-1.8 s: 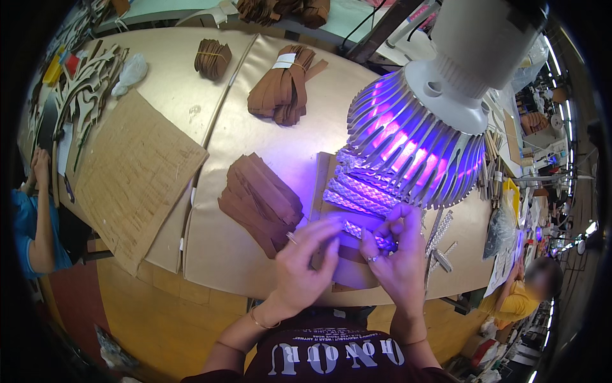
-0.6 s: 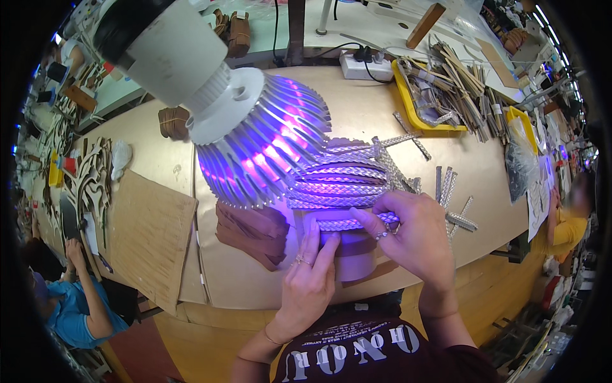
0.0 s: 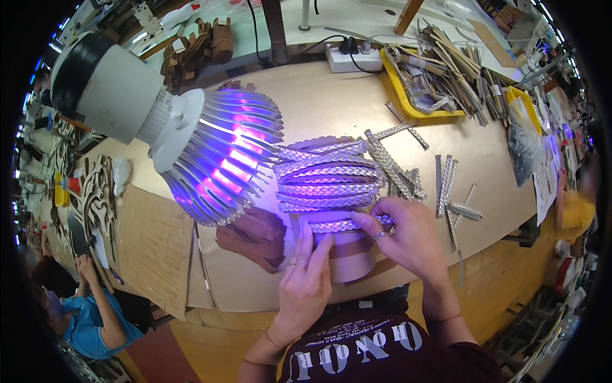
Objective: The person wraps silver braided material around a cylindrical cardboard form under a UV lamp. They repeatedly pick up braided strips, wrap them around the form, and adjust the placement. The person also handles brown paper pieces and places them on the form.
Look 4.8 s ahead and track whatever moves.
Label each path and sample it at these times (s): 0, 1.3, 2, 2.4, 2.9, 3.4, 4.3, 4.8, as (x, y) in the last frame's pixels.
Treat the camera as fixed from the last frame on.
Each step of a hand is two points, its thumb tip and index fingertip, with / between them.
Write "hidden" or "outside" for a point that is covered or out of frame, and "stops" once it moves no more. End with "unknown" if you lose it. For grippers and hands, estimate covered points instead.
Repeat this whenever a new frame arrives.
silver braided strip: (348, 225) (336, 230) (333, 236) (340, 243) (335, 242) (325, 241) (333, 229) (336, 231)
left hand: (323, 255)/(327, 236) (339, 267)/(335, 234) (335, 272)/(332, 235) (329, 271)/(331, 241) (330, 273)/(335, 245) (329, 277)/(308, 259) (291, 236)/(255, 212) (332, 263)/(313, 230)
right hand: (357, 220)/(379, 221) (360, 221)/(362, 228) (356, 230)/(357, 234) (364, 247)/(375, 238) (362, 235)/(366, 233) (368, 230)/(368, 234) (377, 221)/(378, 228) (365, 228)/(366, 233)

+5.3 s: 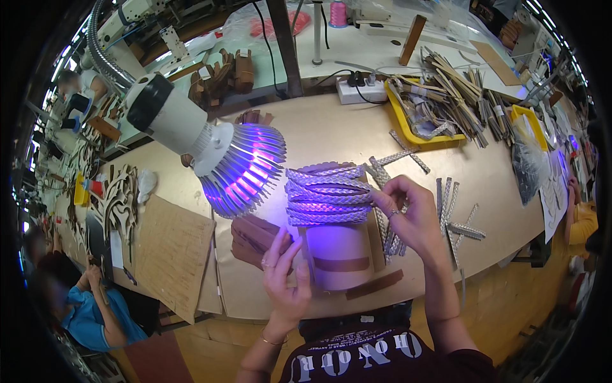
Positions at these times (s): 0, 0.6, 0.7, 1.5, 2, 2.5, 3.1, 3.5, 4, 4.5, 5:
silver braided strip: (466, 230) (466, 230) (466, 230) (467, 230) (503, 230) (477, 238) (442, 267) (418, 266) stops
silver braided strip: (464, 235) (464, 235) (464, 235) (461, 233) (491, 242) (466, 219) stops
brown paper strip: (341, 264) (328, 259) (329, 256) (342, 247) stops
left hand: (307, 262)/(300, 243) (304, 265)/(299, 258) (303, 263)/(298, 256) (410, 298)/(424, 281) (447, 266)/(455, 240) (455, 255)/(465, 222) (408, 262)/(430, 241) (412, 298)/(423, 273) (415, 304)/(428, 277) (415, 303)/(431, 277) (420, 297)/(433, 276)
right hand: (376, 199)/(385, 201) (351, 258)/(361, 251) (353, 254)/(362, 247) (449, 233)/(455, 227) (500, 230)/(517, 220) (483, 243)/(491, 235) (457, 264)/(463, 259) (436, 276)/(447, 270) (443, 276)/(446, 275) stops

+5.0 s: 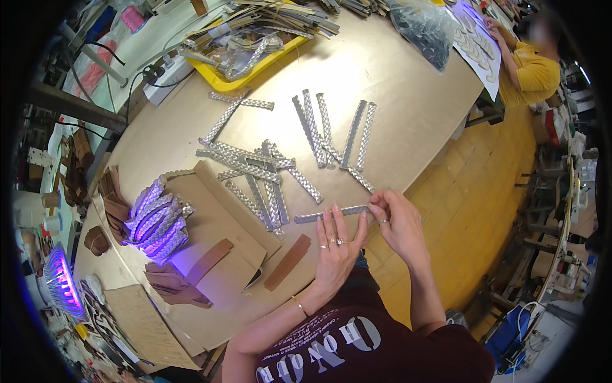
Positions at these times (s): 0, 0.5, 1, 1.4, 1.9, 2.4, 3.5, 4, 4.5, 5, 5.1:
silver braided strip: (332, 214) (332, 214) (330, 214) (333, 214) (331, 215) (331, 215) (335, 213) (338, 210) (324, 223) stops
left hand: (364, 237)/(362, 211) (355, 233)/(361, 211) (353, 233)/(362, 210) (354, 233)/(361, 211) (366, 242)/(347, 212) (353, 232)/(355, 208) (340, 219)/(343, 207) (342, 211)/(313, 185) (321, 228)/(307, 213) (355, 252)/(352, 225) (356, 252)/(353, 225)
right hand: (373, 206)/(376, 203) (370, 206)/(374, 202) (364, 219)/(367, 217) (371, 207)/(375, 197) (371, 208)/(383, 202) (368, 208)/(380, 207) (396, 211)/(406, 198) (401, 194)/(406, 200) (359, 229)/(365, 219) (364, 225)/(367, 218) (364, 224)/(367, 217)

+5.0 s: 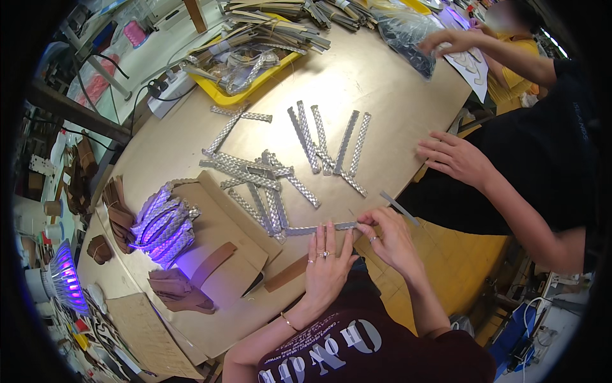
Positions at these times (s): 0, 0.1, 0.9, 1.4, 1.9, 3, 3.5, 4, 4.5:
right hand: (361, 229)/(364, 222) (361, 227)/(364, 221) (346, 239)/(350, 235) (342, 229)/(348, 222) (269, 72)/(265, 61) outside outside (435, 21)/(405, 15) (353, 226)/(362, 219)

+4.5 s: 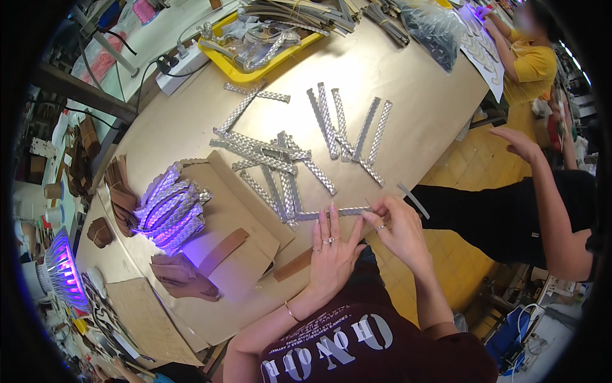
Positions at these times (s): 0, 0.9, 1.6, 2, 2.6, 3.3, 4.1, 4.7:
silver braided strip: (333, 214) (330, 215) (332, 216) (331, 216) (329, 213) (345, 226) (348, 215) (338, 217)
left hand: (361, 246)/(359, 215) (374, 259)/(350, 213) (370, 253)/(349, 214) (368, 250)/(356, 214) (359, 246)/(337, 211) (335, 247)/(312, 223) (344, 222)/(345, 208) (360, 237)/(361, 214)
right hand: (367, 215)/(376, 210) (368, 213)/(372, 212) (371, 211)/(374, 210) (372, 214)/(376, 209) (378, 227)/(368, 207) (361, 233)/(361, 233) (361, 214)/(361, 205) (379, 213)/(382, 206)

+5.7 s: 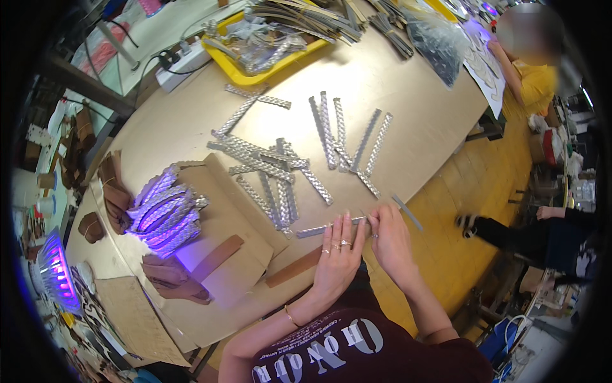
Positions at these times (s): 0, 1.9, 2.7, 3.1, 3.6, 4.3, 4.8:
silver braided strip: (332, 227) (221, 253) (228, 254) (229, 252) (231, 251) (239, 246) (241, 245)
left hand: (353, 246)/(359, 223) (214, 280)/(194, 268) (261, 288)/(225, 270) (265, 289)/(228, 269) (266, 288)/(222, 264) (269, 288)/(223, 271) (270, 292)/(221, 279)
right hand: (372, 220)/(376, 217) (231, 258)/(230, 247) (221, 253)/(235, 248) (222, 256)/(238, 247) (223, 253)/(239, 241) (237, 240)/(263, 226) (243, 236)/(264, 230)

